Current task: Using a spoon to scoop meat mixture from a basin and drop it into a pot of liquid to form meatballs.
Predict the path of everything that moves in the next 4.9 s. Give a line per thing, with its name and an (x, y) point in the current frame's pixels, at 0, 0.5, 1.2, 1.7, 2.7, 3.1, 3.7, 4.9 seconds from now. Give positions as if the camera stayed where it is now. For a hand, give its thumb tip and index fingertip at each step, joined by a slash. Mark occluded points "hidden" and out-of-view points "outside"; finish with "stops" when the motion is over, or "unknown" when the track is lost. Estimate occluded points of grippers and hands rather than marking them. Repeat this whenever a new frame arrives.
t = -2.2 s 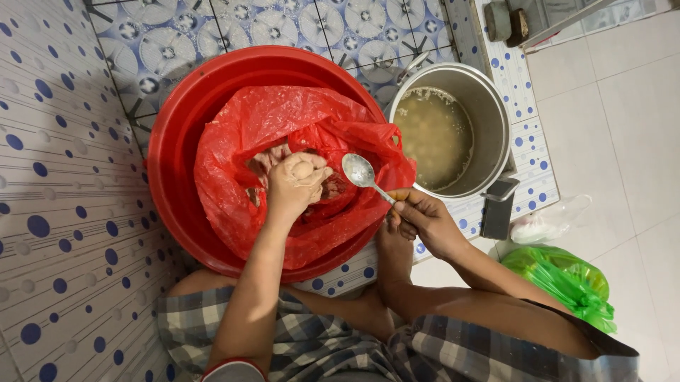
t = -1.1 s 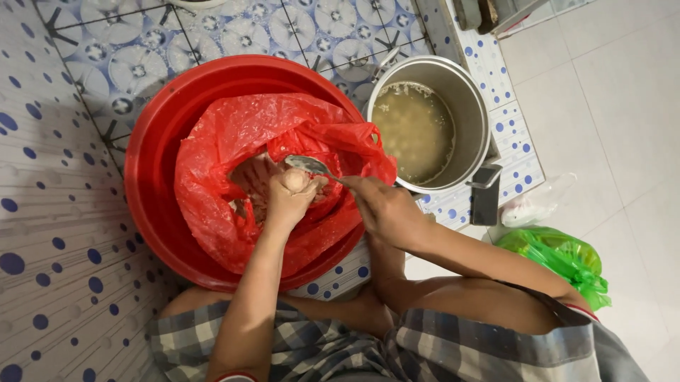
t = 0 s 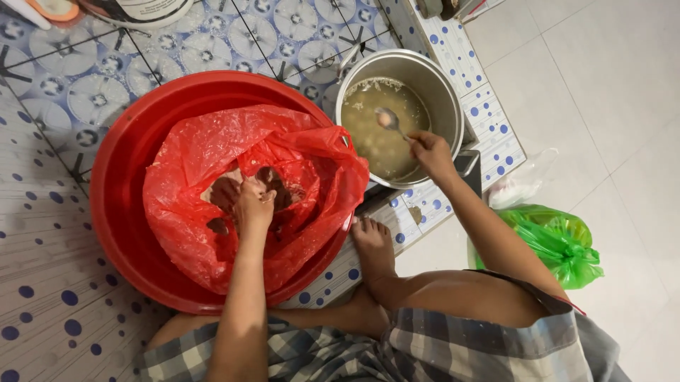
metal spoon: (395, 127) (410, 128) (400, 129) (376, 140) (378, 142) (375, 142) (371, 141) (369, 141)
handful of meat paste: (256, 193) (249, 199) (255, 202) (254, 212) (258, 214) (263, 213) (265, 207) (258, 209)
left hand: (274, 190)/(260, 189) (272, 204)/(259, 194) (238, 179)/(255, 186) (254, 186)/(243, 180) (268, 196)/(256, 202) (269, 186)/(264, 180) (279, 199)/(269, 201) (268, 190)/(265, 182)
right hand: (411, 142)/(407, 136) (423, 144)/(419, 137) (415, 144)/(411, 139) (400, 159)/(392, 150) (401, 161)/(394, 152) (399, 161)/(393, 151) (395, 159)/(388, 149) (393, 159)/(385, 150)

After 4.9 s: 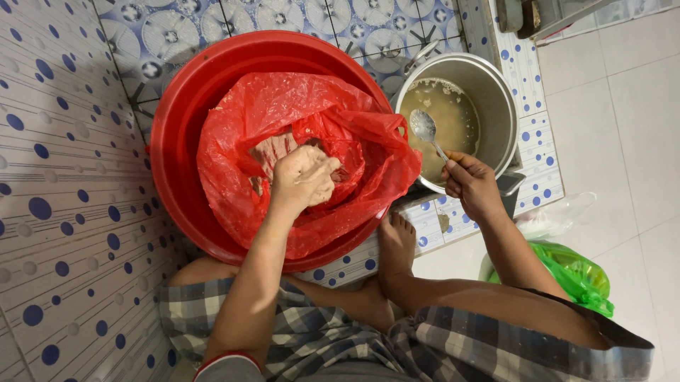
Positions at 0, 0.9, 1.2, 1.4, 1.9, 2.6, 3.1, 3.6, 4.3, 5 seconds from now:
metal spoon: (431, 139) (481, 131) (476, 130) (476, 130) (413, 140) (349, 163) (353, 177) (453, 134) (427, 158) (457, 143)
handful of meat paste: (316, 177) (318, 176) (318, 175) (316, 175) (319, 168) (321, 177) (311, 174) (302, 165) (284, 177) (302, 177)
pale meatball: hidden hidden hidden hidden hidden (318, 166) (333, 168) (443, 124) hidden hidden
left hand: (330, 161)/(328, 152) (337, 163)/(332, 155) (341, 171)/(333, 169) (340, 168)/(328, 176) (348, 171)/(337, 158) (338, 170)/(334, 175) (327, 167)/(326, 168) (319, 165)/(307, 158) (293, 186)/(280, 180) (310, 155)/(305, 151)
right hand: (451, 162)/(445, 151) (484, 156)/(479, 144) (479, 157)/(475, 146) (480, 156)/(475, 145) (439, 169)/(434, 158) (378, 186)/(367, 174) (385, 190)/(378, 188) (464, 152)/(460, 146) (445, 169)/(438, 163) (468, 160)/(467, 162)

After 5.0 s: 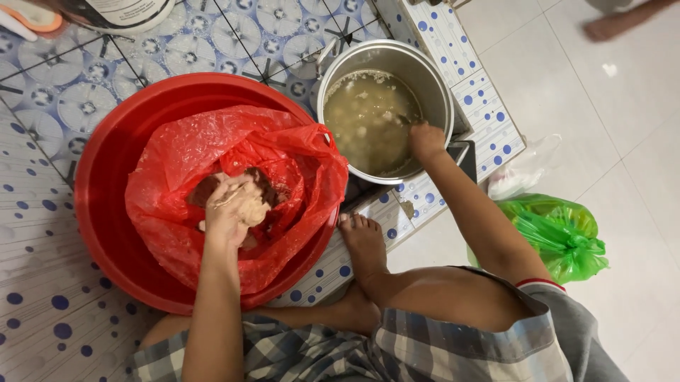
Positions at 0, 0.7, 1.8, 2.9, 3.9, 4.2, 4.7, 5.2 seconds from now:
metal spoon: (405, 123) (384, 131) (389, 147) (388, 149) (444, 81) (369, 109) (323, 170) (324, 170)
handful of meat paste: (248, 205) (250, 201) (252, 200) (257, 200) (259, 197) (264, 205) (258, 197) (254, 199)
left hand: (248, 182)/(243, 179) (244, 185)/(253, 192) (254, 188)/(258, 180) (252, 177)/(261, 182) (275, 182)/(269, 180) (279, 192)/(271, 198) (283, 188)/(273, 178) (273, 188)/(264, 194)
right hand: (420, 137)/(420, 138) (407, 143)/(397, 135) (408, 156)/(401, 152) (410, 158)/(403, 152) (452, 111)/(451, 103) (391, 141)/(386, 128) (357, 188)/(346, 178) (359, 188)/(347, 180)

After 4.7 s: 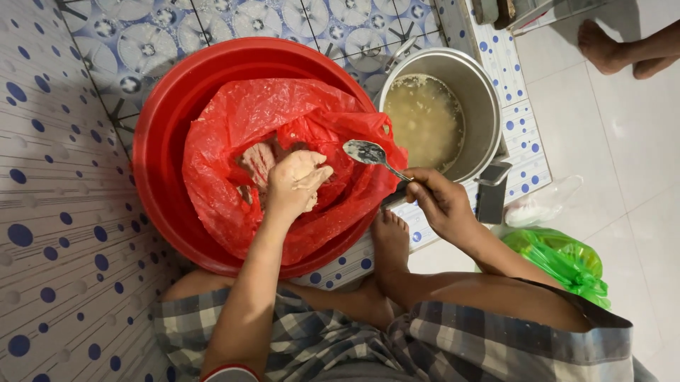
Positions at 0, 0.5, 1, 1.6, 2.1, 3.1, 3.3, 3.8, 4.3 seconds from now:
metal spoon: (380, 161) (381, 162) (354, 160) (328, 176) (366, 158) (368, 158) (337, 201) (351, 195) (353, 223)
handful of meat paste: (305, 175) (301, 176) (306, 182) (304, 189) (286, 178) (298, 195) (298, 195) (304, 173) (277, 171)
pale meatball: hidden hidden (302, 174) (302, 174) (347, 144) hidden hidden hidden hidden
left hand: (331, 171)/(324, 160) (321, 169)/(311, 174) (333, 180)/(322, 173) (314, 169)/(307, 181) (301, 170)/(298, 174) (289, 159)/(288, 172) (287, 157)/(291, 165) (338, 190)/(326, 178) (291, 154)/(277, 153)
right hand: (411, 185)/(402, 174) (413, 186)/(402, 176) (391, 185)/(380, 172) (361, 194)/(350, 186) (398, 171)/(391, 167) (400, 175)/(390, 163) (361, 208)/(353, 204) (369, 201)/(365, 200) (381, 229)/(368, 226)

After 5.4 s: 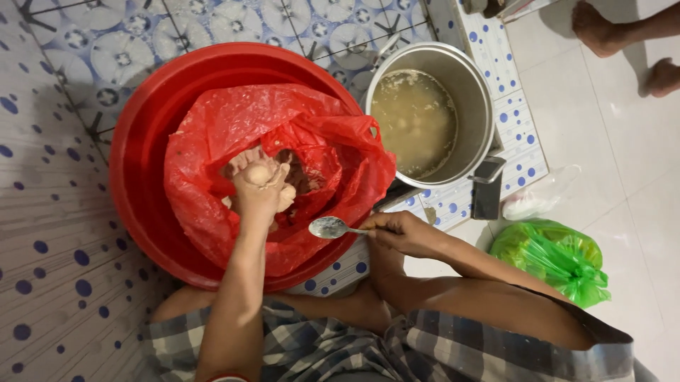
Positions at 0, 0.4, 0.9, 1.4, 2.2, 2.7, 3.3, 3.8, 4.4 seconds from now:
metal spoon: (344, 229) (342, 227) (342, 226) (343, 225) (341, 170) (313, 172) (320, 196) (422, 127) (422, 111)
handful of meat paste: (268, 185) (273, 182) (276, 183) (275, 179) (281, 180) (298, 195) (283, 192) (279, 183) (281, 193)
pale meatball: hidden hidden hidden hidden hidden (288, 180) (300, 191) (410, 116) hidden
left hand: (281, 165)/(276, 173) (285, 163)/(281, 167) (290, 167)/(280, 172) (298, 168)/(287, 157) (304, 165)/(298, 159) (320, 181)/(310, 191) (303, 185)/(302, 185) (293, 177)/(289, 187) (295, 171)/(286, 182)
right hand: (372, 233)/(362, 234) (371, 233)/(360, 233) (372, 231)/(361, 232) (373, 231)/(362, 231) (370, 191)/(359, 180) (351, 194)/(336, 181) (349, 201)/(341, 201) (434, 148)/(429, 141) (435, 139)/(428, 128)

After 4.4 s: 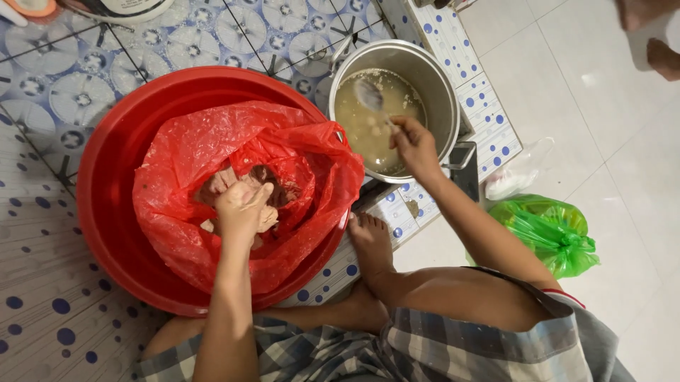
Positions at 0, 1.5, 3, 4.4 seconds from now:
metal spoon: (378, 107) (323, 189) (322, 187) (311, 192)
handful of meat paste: (254, 208) (242, 196) (240, 194) (235, 196)
left hand: (264, 185)/(257, 196) (261, 181)/(246, 188) (258, 189)/(246, 176) (247, 184)/(237, 176)
right hand: (395, 132)/(387, 122) (350, 199)/(342, 195) (352, 198)/(344, 194) (344, 210)/(330, 204)

